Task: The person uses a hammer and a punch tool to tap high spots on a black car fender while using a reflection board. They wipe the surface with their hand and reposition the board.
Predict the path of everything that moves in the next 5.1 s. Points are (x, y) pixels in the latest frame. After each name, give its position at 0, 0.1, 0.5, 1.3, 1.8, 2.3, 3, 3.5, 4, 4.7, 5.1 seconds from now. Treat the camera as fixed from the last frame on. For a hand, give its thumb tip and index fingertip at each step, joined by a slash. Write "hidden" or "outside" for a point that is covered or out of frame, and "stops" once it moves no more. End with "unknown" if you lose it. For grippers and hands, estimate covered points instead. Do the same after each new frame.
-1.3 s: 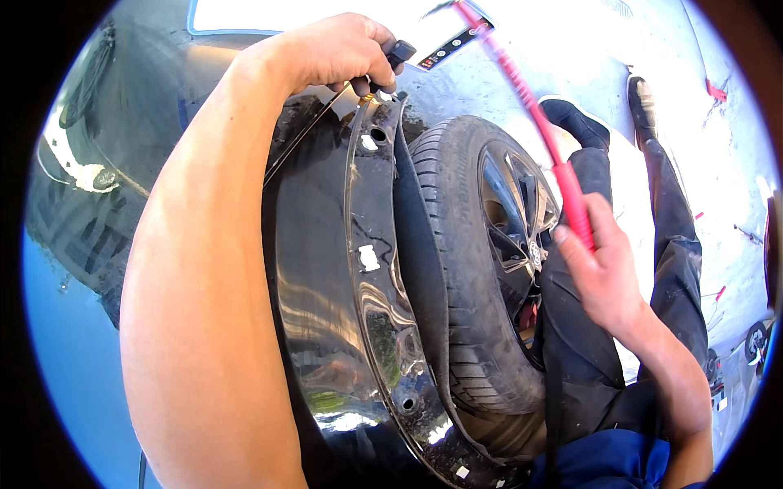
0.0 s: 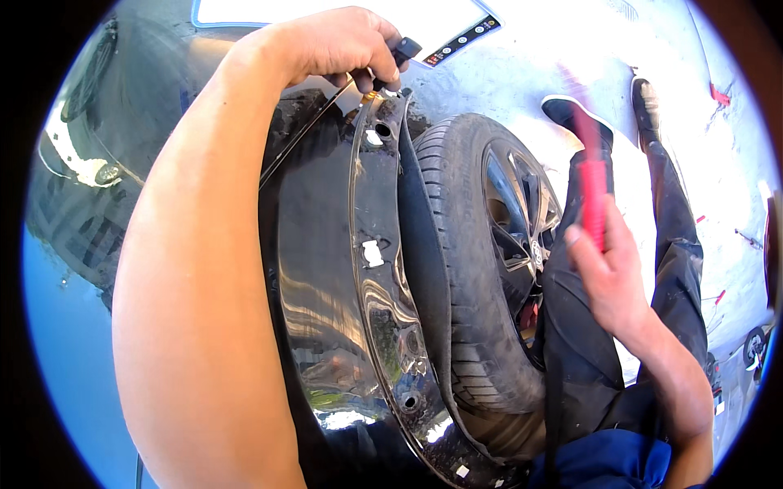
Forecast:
red-handled hammer: (590, 137) (564, 119) (604, 126) (635, 100) (529, 115) (632, 94) (636, 107) (561, 117) (616, 139) (537, 125) (573, 113)
black punch tool: (393, 64) (390, 62) (394, 53) (386, 53) (380, 54) (378, 45) (391, 48) (385, 55) (388, 60) (383, 60) (390, 58)
left hand: (401, 79)/(399, 73) (400, 76)/(398, 71) (400, 67)/(398, 63) (393, 62)/(393, 56) (387, 64)/(387, 58) (384, 58)/(382, 51) (396, 66)/(397, 58) (391, 68)/(392, 57) (391, 71)/(393, 64) (389, 74)/(391, 67) (399, 70)/(396, 65)
right hand: (573, 226)/(580, 220) (575, 226)/(582, 220) (590, 209)/(593, 207) (582, 195)/(585, 199) (566, 206)/(570, 199) (590, 182)/(592, 179) (585, 198)/(588, 191) (566, 210)/(574, 205) (577, 214)/(581, 205) (566, 232)/(571, 214) (576, 221)/(583, 206)

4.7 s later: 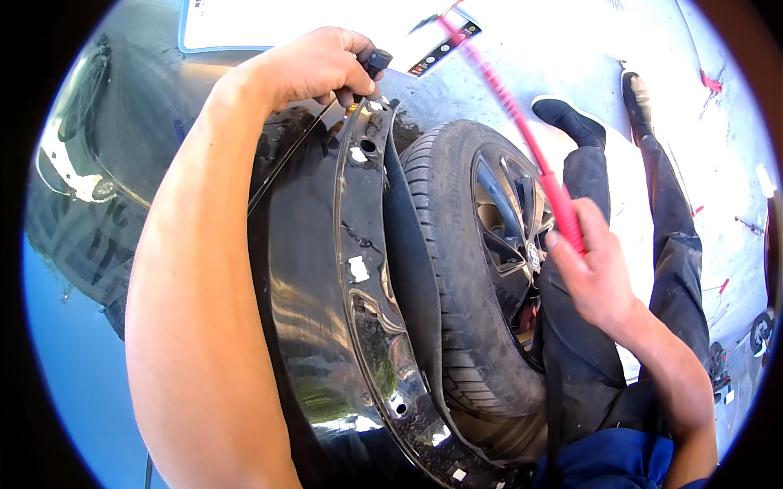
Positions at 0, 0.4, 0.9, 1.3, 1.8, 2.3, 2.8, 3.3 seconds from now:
red-handled hammer: (525, 130) (561, 115) (558, 69) (636, 96) (673, 120) (686, 95) (661, 57) (674, 68)
black punch tool: (368, 75) (376, 71) (446, 81) (568, 212) hidden hidden hidden hidden
left hand: (375, 88)/(377, 80) (384, 83)/(382, 77) (457, 94)/(458, 86) (579, 238)/(578, 209) (350, 203)/(313, 133) (413, 252)/(336, 168) unknown
right hand: (558, 235)/(563, 217) (568, 224)/(575, 208) (576, 193)/(583, 186) (620, 239)/(624, 229) (674, 185)/(672, 175) (699, 151)/(699, 145) (685, 101)/(682, 96) (694, 112)/(695, 104)

